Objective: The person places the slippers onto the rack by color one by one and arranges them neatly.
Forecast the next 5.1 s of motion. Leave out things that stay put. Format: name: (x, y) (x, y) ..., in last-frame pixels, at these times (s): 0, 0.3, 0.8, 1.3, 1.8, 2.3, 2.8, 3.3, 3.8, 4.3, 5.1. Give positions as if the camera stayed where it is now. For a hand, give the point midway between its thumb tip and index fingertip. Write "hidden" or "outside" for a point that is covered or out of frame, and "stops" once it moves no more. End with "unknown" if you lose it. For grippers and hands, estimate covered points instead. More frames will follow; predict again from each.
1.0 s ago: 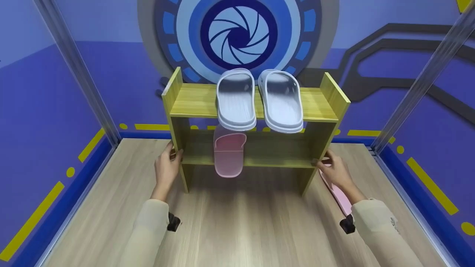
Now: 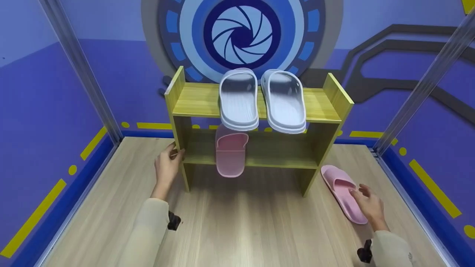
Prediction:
pink slipper: (344, 193) (344, 193) (344, 193) (342, 191) (342, 189) (341, 192) (345, 197) (344, 205) (331, 207) (314, 198) (297, 172)
right hand: (357, 189) (356, 200) (356, 209) (354, 209) (356, 205) (359, 203) (366, 207) (368, 212) (356, 212) (338, 202) (320, 187)

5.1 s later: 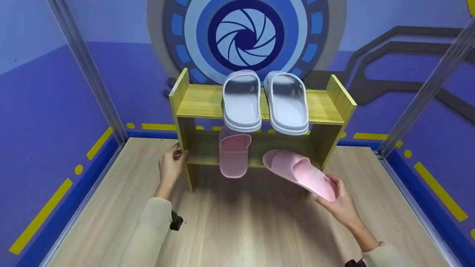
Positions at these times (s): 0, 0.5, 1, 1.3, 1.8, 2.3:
pink slipper: (300, 173) (298, 167) (294, 160) (287, 157) (279, 156) (276, 154)
right hand: (323, 188) (322, 184) (309, 179) (302, 178) (290, 179) (286, 176)

